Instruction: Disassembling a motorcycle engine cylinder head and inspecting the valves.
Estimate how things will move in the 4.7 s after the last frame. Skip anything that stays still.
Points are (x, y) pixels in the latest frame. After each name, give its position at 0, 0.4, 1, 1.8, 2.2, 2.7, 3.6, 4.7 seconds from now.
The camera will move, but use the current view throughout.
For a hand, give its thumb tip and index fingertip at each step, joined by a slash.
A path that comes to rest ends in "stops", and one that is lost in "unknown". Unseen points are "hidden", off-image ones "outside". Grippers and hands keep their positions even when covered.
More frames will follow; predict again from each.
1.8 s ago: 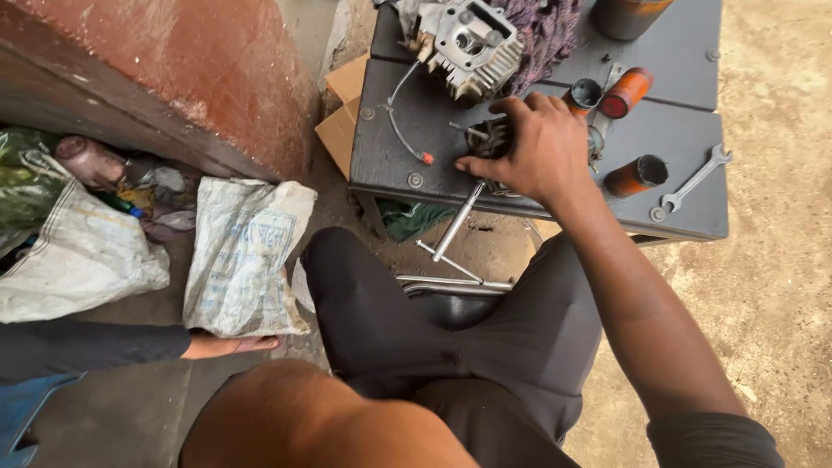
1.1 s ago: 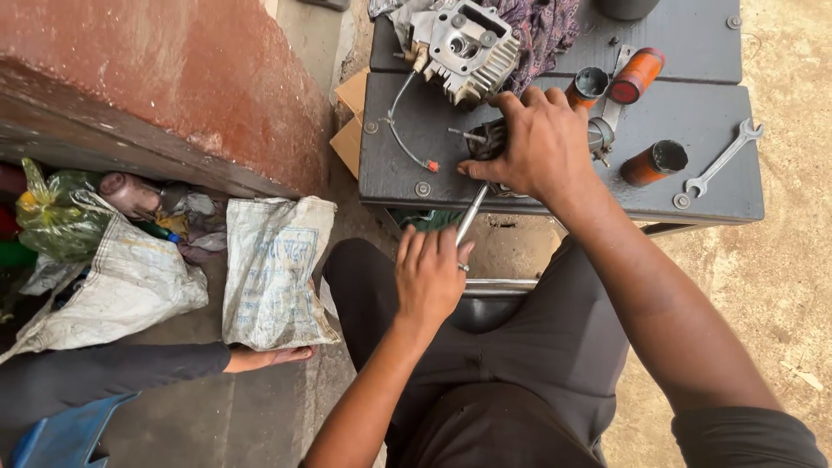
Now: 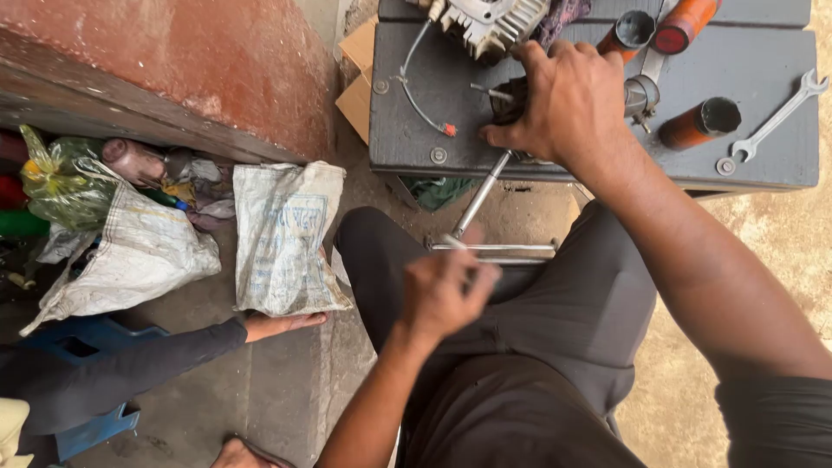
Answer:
chrome T-handle socket wrench: (473, 207) (474, 209) (474, 209) (463, 216) (461, 219) (457, 223) (457, 220) (457, 212)
left hand: (476, 262)/(465, 220) (474, 264)/(464, 246) (458, 250)/(446, 208) (478, 287)/(472, 274) (437, 255)/(431, 213) (476, 298)/(481, 258) (442, 265)/(434, 232) (467, 289)/(466, 271)
right hand: (491, 138)/(531, 53) (494, 142)/(538, 66) (491, 143)/(538, 71) (481, 151)/(527, 82) (481, 153)/(526, 89) (479, 154)/(526, 94) (475, 153)/(525, 97) (477, 147)/(527, 78)

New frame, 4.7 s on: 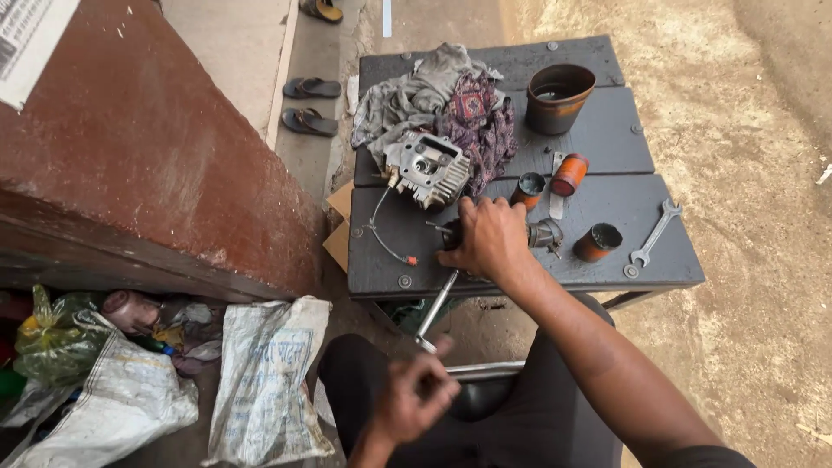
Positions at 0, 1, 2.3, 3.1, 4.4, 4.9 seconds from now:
left hand: (451, 388)/(448, 370) (423, 362)/(412, 321) (436, 368)/(437, 336) (415, 348)/(406, 325) (418, 346)/(410, 320) (458, 388)/(462, 362)

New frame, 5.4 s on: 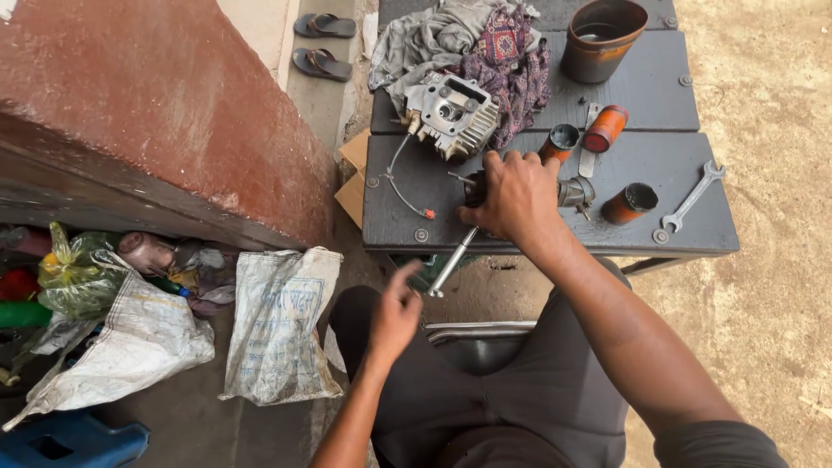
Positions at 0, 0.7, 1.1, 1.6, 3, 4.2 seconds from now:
left hand: (435, 309)/(438, 284) (434, 311)/(437, 281) (454, 330)/(460, 296) (429, 306)/(429, 273) (421, 302)/(414, 281) (435, 313)/(429, 279)

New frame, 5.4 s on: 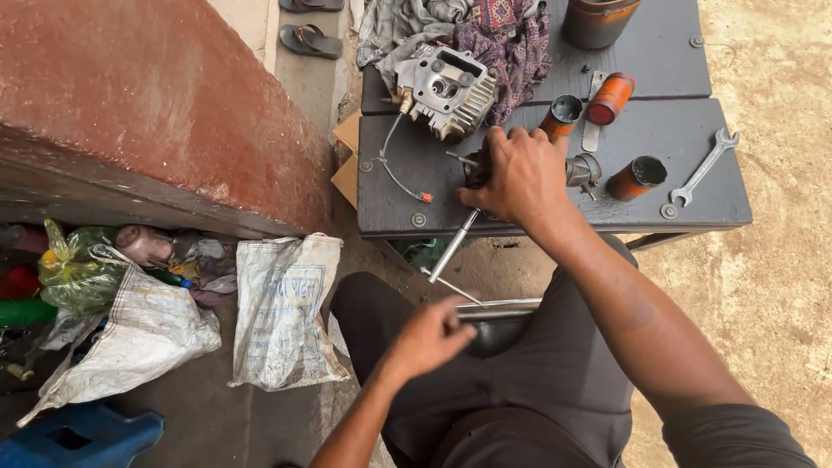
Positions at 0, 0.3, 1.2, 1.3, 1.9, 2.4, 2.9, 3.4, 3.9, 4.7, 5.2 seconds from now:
left hand: (452, 316)/(452, 279) (428, 291)/(420, 249) (432, 288)/(428, 254) (447, 310)/(446, 271) (423, 284)/(416, 256) (470, 334)/(477, 303) (423, 297)/(420, 264) (444, 318)/(448, 285) (429, 295)/(425, 260) (437, 304)/(429, 264) (467, 339)/(468, 295)
right hand: (463, 199)/(499, 149) (461, 200)/(497, 149) (459, 199)/(495, 147) (459, 199)/(495, 145) (461, 200)/(496, 149) (460, 202)/(492, 135) (459, 200)/(493, 144) (457, 199)/(494, 143) (456, 202)/(491, 146) (462, 201)/(489, 117) (462, 205)/(492, 145)

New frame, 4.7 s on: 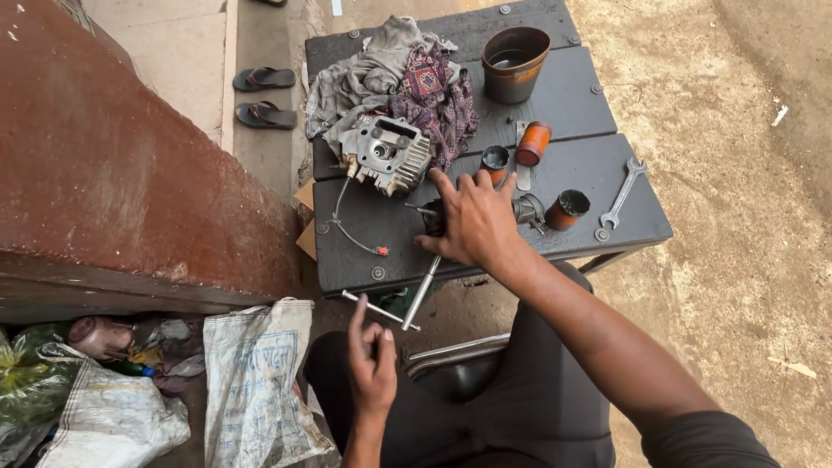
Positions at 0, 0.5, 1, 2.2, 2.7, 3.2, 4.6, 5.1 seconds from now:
left hand: (413, 345)/(401, 307) (445, 377)/(442, 333) (400, 348)/(393, 321) (444, 365)/(441, 324) (411, 338)/(401, 306) (448, 376)/(449, 331) (432, 363)/(431, 334) (400, 335)/(398, 305)
right hand: (424, 244)/(439, 167) (424, 248)/(445, 191) (423, 248)/(445, 195) (433, 247)/(448, 186) (429, 249)/(447, 187) (431, 254)/(442, 181) (433, 250)/(446, 194) (432, 249)/(447, 193)

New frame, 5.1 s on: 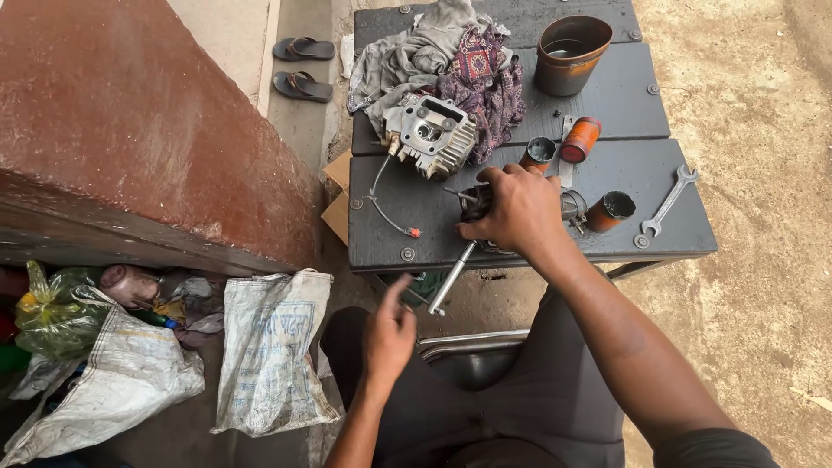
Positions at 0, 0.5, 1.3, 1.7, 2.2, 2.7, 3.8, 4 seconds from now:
left hand: (420, 316)/(421, 287) (456, 347)/(454, 309) (433, 320)/(426, 282) (424, 315)/(420, 294) (444, 334)/(444, 302) (436, 326)/(434, 306) (463, 359)/(462, 312) (430, 322)/(429, 290)

